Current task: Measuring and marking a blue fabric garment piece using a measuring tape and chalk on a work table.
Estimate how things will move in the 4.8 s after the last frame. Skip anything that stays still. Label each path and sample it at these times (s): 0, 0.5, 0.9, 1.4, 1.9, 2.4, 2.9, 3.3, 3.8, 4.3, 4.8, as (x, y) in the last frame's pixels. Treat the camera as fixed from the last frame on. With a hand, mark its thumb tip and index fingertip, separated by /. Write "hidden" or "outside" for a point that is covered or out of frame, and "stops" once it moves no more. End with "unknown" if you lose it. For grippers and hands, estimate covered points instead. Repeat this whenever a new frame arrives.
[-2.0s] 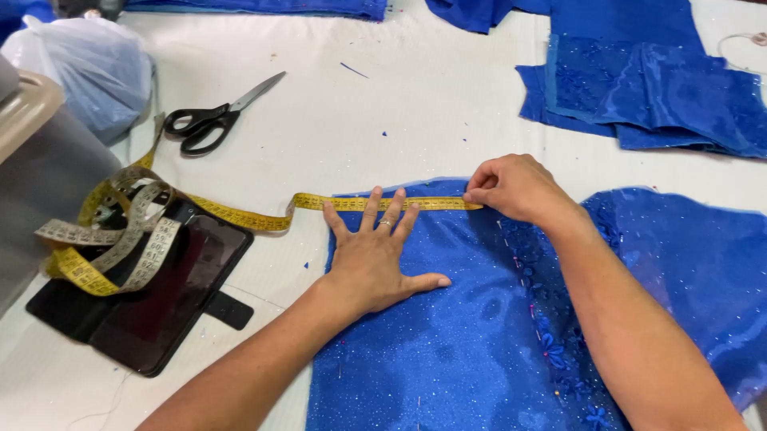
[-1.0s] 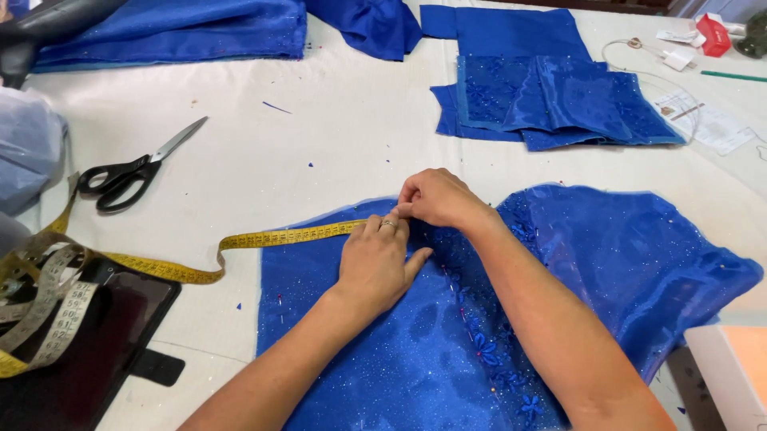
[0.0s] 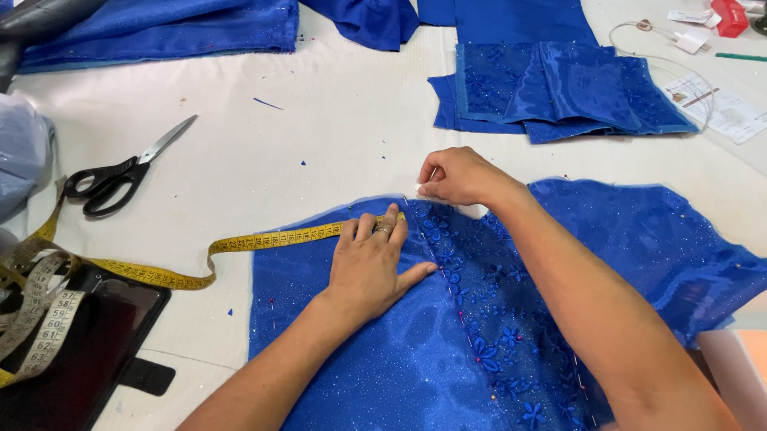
small white chalk: (418, 187) (421, 191) (401, 182) (393, 189) (403, 207) (399, 205) (399, 199) (399, 195) (398, 190) stops
right hand: (425, 192)/(423, 186) (427, 196)/(424, 187) (402, 189)/(404, 183) (400, 191)/(397, 185) (408, 204)/(405, 198) (403, 205)/(403, 204) (404, 204)/(400, 207) (402, 199)/(399, 200) (406, 193)/(401, 190) (401, 196)/(398, 196) (405, 187)/(399, 184)

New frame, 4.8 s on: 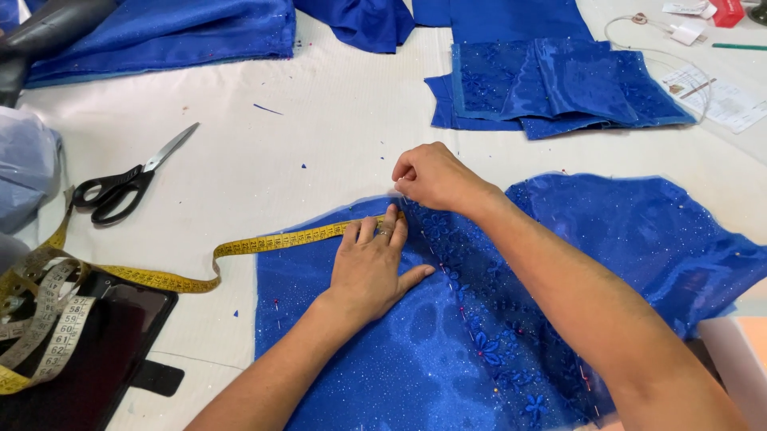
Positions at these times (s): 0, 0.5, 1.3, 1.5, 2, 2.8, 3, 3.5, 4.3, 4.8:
yellow measuring tape: (162, 281) (162, 280) (162, 281) (162, 281) (161, 281) (161, 281) (162, 284) (171, 281) (144, 274) (130, 281)
small white chalk: (397, 188) hidden hidden hidden hidden (399, 175) (411, 174) hidden hidden hidden
left hand: (435, 269)/(402, 222) (436, 269)/(402, 222) (436, 270)/(400, 223) (438, 270)/(402, 223) (437, 270)/(400, 224) (437, 270)/(401, 222) (428, 259)/(401, 219) (317, 237)/(311, 223) (243, 246)/(249, 239) (225, 298)/(226, 300)
right hand: (403, 186)/(397, 183) (398, 191)/(395, 190) (402, 198)/(399, 200) (401, 191)/(397, 192) (404, 196)/(399, 195) (406, 174)/(400, 168) (418, 172)/(411, 169) (408, 208)/(411, 199) (407, 223)/(408, 210) (415, 252)/(415, 247)

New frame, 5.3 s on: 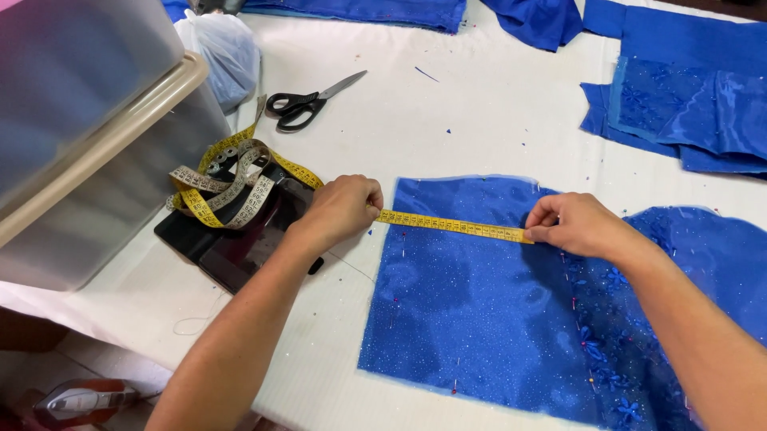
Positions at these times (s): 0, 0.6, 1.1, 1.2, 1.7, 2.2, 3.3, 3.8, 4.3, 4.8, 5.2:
yellow measuring tape: (304, 175) (307, 177) (306, 177) (306, 177) (306, 176) (308, 177) (305, 176) (315, 180) stops
left hand: (367, 209)/(374, 218) (364, 208)/(375, 218) (362, 208)/(376, 218) (362, 209)/(376, 219) (373, 213)/(375, 216) (371, 208)/(375, 210) (366, 208)/(375, 207) (476, 235)/(482, 232) (517, 253)/(521, 246) (519, 261)/(523, 247) (519, 261)/(525, 247)
right hand: (527, 236)/(527, 235) (528, 239)/(528, 236) (527, 242)/(529, 239) (528, 241)/(529, 238) (530, 243)/(531, 238) (526, 240)/(529, 238) (529, 245)/(527, 237) (525, 242)/(525, 236) (559, 201)/(561, 200) (581, 244)/(580, 231) (584, 249)/(586, 236)

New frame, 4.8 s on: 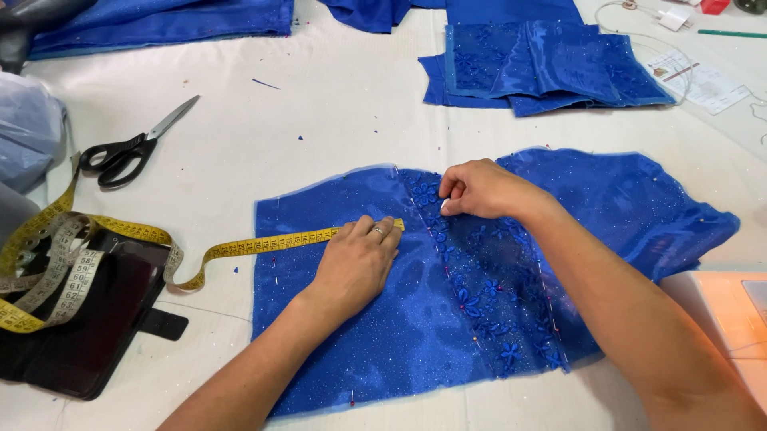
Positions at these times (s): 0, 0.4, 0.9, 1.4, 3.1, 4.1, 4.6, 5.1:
yellow measuring tape: (150, 233) (148, 234) (147, 234) (151, 235) (431, 195) (424, 182) (370, 190) (369, 193)
small white chalk: (446, 205) (449, 205) (425, 190) (434, 187) hidden hidden hidden hidden
left hand: (394, 248)/(397, 232) (394, 248)/(399, 232) (394, 248)/(400, 232) (387, 231)/(392, 216) (261, 197)/(264, 188) (266, 196)/(278, 190) (279, 204)/(279, 201) (369, 225)/(349, 178)
right hand: (448, 212)/(446, 200) (452, 216)/(452, 203) (429, 196)/(427, 192) (428, 172)/(420, 180) (552, 91)/(563, 77) (474, 26)/(474, 39) (388, 191)/(422, 181) (378, 192)/(406, 205)

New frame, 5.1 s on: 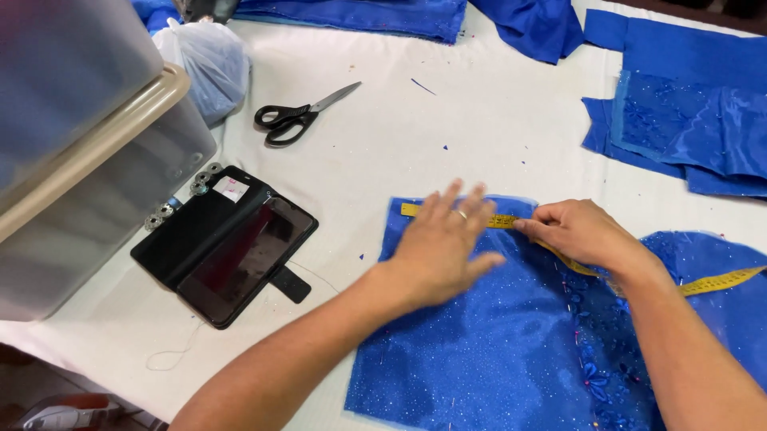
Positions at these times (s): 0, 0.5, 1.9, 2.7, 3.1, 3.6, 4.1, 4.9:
yellow measuring tape: (509, 223) (497, 218) (495, 226) (530, 229) (539, 227) stops
left hand: (505, 257)/(494, 202) (504, 287)/(466, 213) (503, 299)/(463, 226) (501, 291)/(468, 219) (510, 291)/(476, 223) stops
right hand: (515, 224)/(541, 247) (509, 221)/(514, 245) (505, 227)/(516, 251) (542, 227)/(560, 242) (543, 223)/(558, 232) (546, 224)/(558, 231) (541, 226)/(565, 237) (542, 231)/(558, 235)

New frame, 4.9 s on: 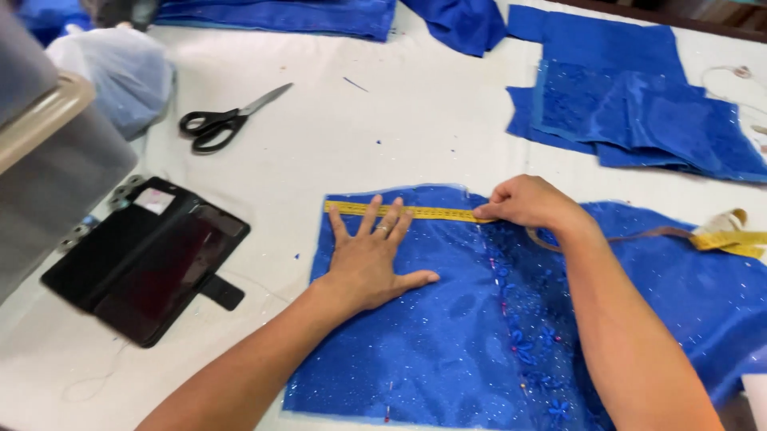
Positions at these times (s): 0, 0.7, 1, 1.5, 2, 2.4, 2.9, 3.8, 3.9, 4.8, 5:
yellow measuring tape: (467, 215) (469, 218) (466, 218) (506, 217) (601, 244) (594, 246) (593, 246) (598, 246) (598, 246) (521, 216) (514, 216)
small white chalk: hidden hidden hidden hidden (461, 198) (463, 207) hidden hidden hidden (510, 160) (536, 175)
left hand: (438, 276)/(409, 215) (445, 245)/(413, 219) (445, 215)/(417, 216) (452, 215)/(449, 217) (447, 228)/(455, 223) (445, 231)/(458, 226) (445, 231)/(456, 226) (448, 235)/(452, 223) (448, 235)/(452, 223) (425, 216)/(430, 206) (356, 207)/(358, 204)
right hand: (474, 216)/(491, 218) (476, 217)/(489, 216) (477, 217)/(491, 215) (494, 200)/(504, 201) (465, 205)/(462, 192) (467, 204)/(463, 200) (467, 201)/(464, 199) (466, 218)/(465, 218) (465, 220)/(466, 221) (516, 157)/(501, 156) (517, 151)/(513, 166)

